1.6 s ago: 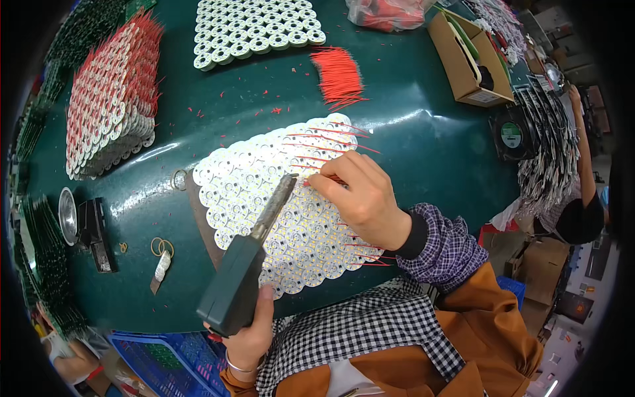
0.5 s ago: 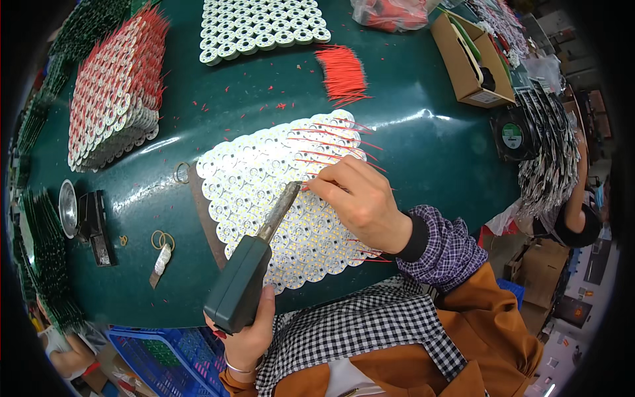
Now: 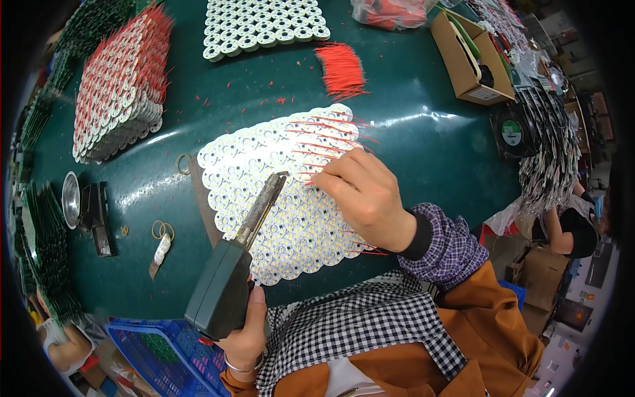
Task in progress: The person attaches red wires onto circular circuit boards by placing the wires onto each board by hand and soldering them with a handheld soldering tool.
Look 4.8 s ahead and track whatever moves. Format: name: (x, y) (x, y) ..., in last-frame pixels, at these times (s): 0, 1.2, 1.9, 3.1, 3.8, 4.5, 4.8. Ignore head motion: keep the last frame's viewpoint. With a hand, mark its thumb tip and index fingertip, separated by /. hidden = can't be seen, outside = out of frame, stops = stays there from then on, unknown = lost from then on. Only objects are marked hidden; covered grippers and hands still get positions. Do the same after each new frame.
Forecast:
dark green soldering gun: (228, 268) (235, 273) (254, 261) (251, 272) (240, 281) (261, 281) (261, 281)
small bunch of red wires: (319, 183) (326, 187) (326, 190) (320, 197) (327, 202) (332, 209) (332, 208)
left hand: (251, 292)/(232, 274) (258, 296)/(239, 279) (269, 287)/(256, 275) (266, 298)/(251, 281) (268, 306)/(244, 285) (275, 304)/(263, 292) (275, 304)/(264, 295)
right hand: (327, 191)/(324, 181) (332, 196)/(330, 190) (333, 200)/(327, 191) (330, 207)/(324, 196) (337, 213)/(332, 202) (342, 220)/(336, 212) (343, 220)/(338, 212)

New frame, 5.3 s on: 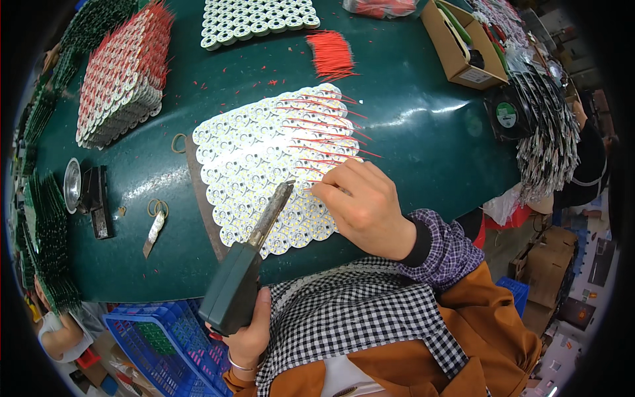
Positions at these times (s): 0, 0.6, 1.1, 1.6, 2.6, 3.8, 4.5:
dark green soldering gun: (239, 268) (249, 270) (215, 263) (233, 247) (250, 227) (245, 273) (255, 275)
small bunch of red wires: hidden hidden hidden (317, 65) (325, 59) (323, 206) (323, 207)
left hand: (257, 293)/(241, 273) (263, 294)/(252, 282) (247, 290)/(218, 263) (259, 285)/(259, 270) (245, 283)/(251, 257) (264, 302)/(238, 277) (272, 302)/(261, 287)
right hand: (332, 199)/(325, 194) (329, 200)/(323, 195) (344, 128)/(343, 121) (327, 82)/(327, 79) (336, 74)/(338, 72) (335, 211)/(325, 205) (336, 214)/(330, 205)

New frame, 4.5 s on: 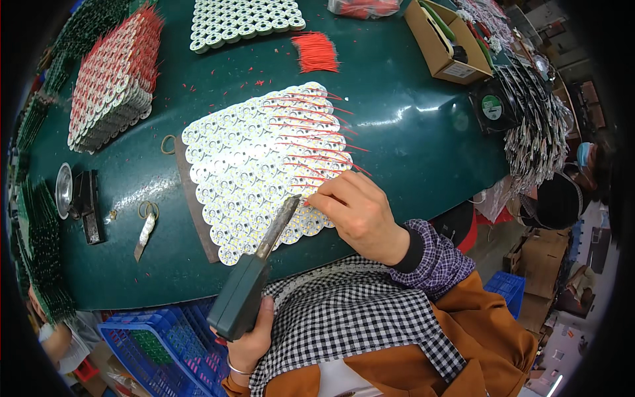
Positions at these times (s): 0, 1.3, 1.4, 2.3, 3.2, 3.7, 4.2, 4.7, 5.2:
dark green soldering gun: (247, 276) (244, 283) (242, 281) (245, 282) (237, 296) (251, 293) (253, 290) (242, 296) (253, 289)
small bunch of red wires: (312, 203) (307, 210) (307, 210) (308, 209) (317, 218) stops
left hand: (265, 303)/(253, 288) (259, 308)/(244, 290) (257, 306)/(243, 289) (260, 307)/(246, 289) (258, 317)/(238, 298) (265, 316)/(252, 297) (266, 315)/(256, 301) (262, 318)/(249, 304) (266, 314)/(257, 299)
right hand: (325, 210)/(319, 201) (322, 218)/(313, 208) (321, 218)/(312, 207) (320, 214)/(312, 208) (332, 228)/(325, 219) (333, 227)/(325, 220) stops

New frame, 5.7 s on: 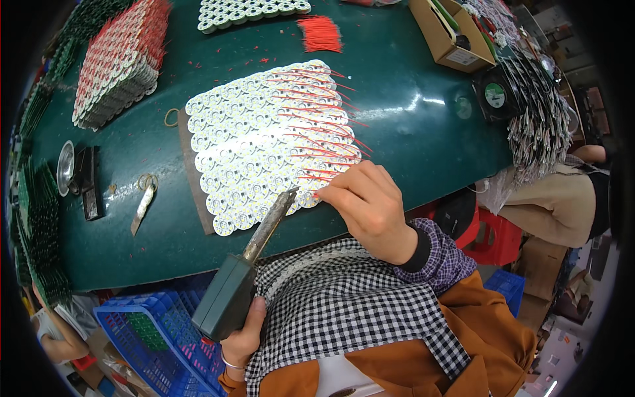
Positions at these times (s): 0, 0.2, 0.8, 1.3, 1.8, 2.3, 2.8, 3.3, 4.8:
dark green soldering gun: (233, 277) (236, 279) (247, 277) (231, 281) (229, 281) (235, 276) (245, 278) (227, 284) (226, 293)
small bunch of red wires: (320, 196) (315, 202) (312, 203) (317, 202) (301, 201) (301, 199) (313, 203) (300, 201) (298, 206)
left hand: (254, 302)/(233, 278) (255, 303)/(234, 280) (260, 301)/(250, 287) (251, 303)/(232, 283) (248, 304)/(229, 284) (252, 300)/(240, 286) (267, 300)/(254, 294) (249, 305)/(229, 286) (244, 310)/(226, 294)
right hand: (334, 203)/(328, 194) (328, 210)/(320, 200) (326, 209)/(319, 202) (331, 210)/(322, 201) (310, 205)/(301, 201) (309, 202)/(302, 198) (321, 209)/(312, 204) (307, 210)/(302, 204) (309, 215)/(302, 209)

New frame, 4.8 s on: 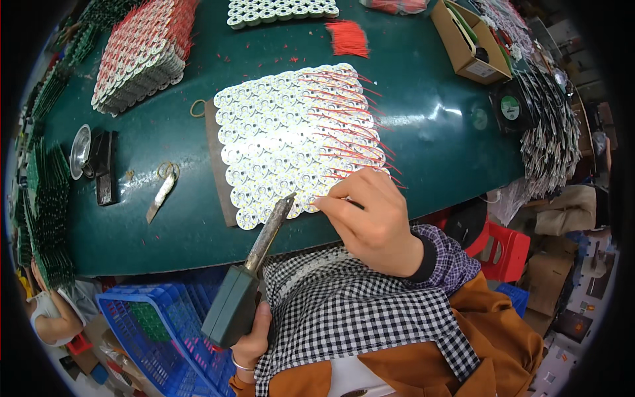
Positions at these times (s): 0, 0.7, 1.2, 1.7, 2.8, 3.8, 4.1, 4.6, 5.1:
dark green soldering gun: (240, 287) (251, 268) (234, 285) (229, 277) (226, 267) (255, 264) (243, 274) (222, 247) (224, 241)
small bunch of red wires: (323, 202) (313, 183) (315, 182) hidden hidden hidden hidden hidden hidden
left hand: (256, 305)/(240, 288) (267, 291)/(252, 271) (259, 301)/(244, 282) (257, 294)/(229, 269) (255, 287)/(231, 261) (267, 286)/(255, 267) (262, 292)/(249, 277) (251, 273)/(219, 242) (248, 266)/(220, 242)
right hand: (333, 213)/(327, 205) (321, 194)/(316, 187) (321, 194)/(318, 188) (363, 169)/(366, 164) (387, 175)/(386, 169) (324, 179)/(329, 178) (324, 179)/(329, 178) (353, 145)/(359, 141) (349, 58)/(353, 54)

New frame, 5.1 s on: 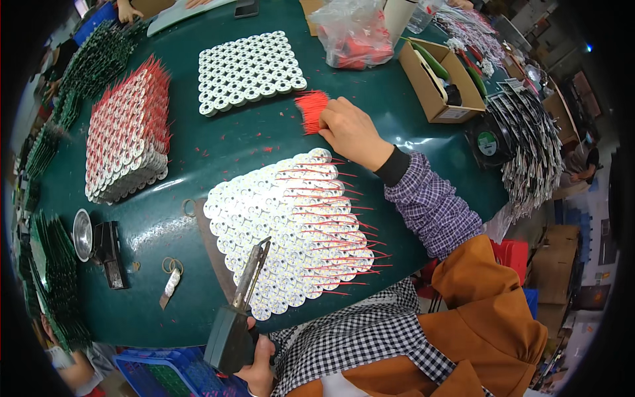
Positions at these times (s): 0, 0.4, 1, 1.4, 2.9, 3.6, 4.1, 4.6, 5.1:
dark green soldering gun: (234, 321) (229, 309) (166, 307) (176, 279) (212, 266) (225, 265) (216, 274) (223, 276) (235, 273)
small bunch of red wires: (316, 125) (316, 127) (295, 149) (274, 179) (270, 185) (268, 194) (269, 194) (279, 202) (280, 204)
left hand: (258, 339)/(231, 322) (254, 328)/(227, 308) (198, 323)/(166, 302) (209, 304)/(173, 277) (233, 288)/(210, 268) (239, 290)/(219, 273) (238, 296)/(219, 279) (238, 301)/(215, 281) (248, 298)/(229, 280)
right hand: (322, 130)/(325, 127) (330, 126)/(328, 124) (313, 151)/(309, 148) (290, 181)/(283, 177) (284, 192)/(277, 181) (283, 202)/(273, 191) (282, 201)/(274, 191) (297, 210)/(286, 199) (298, 210)/(287, 198)

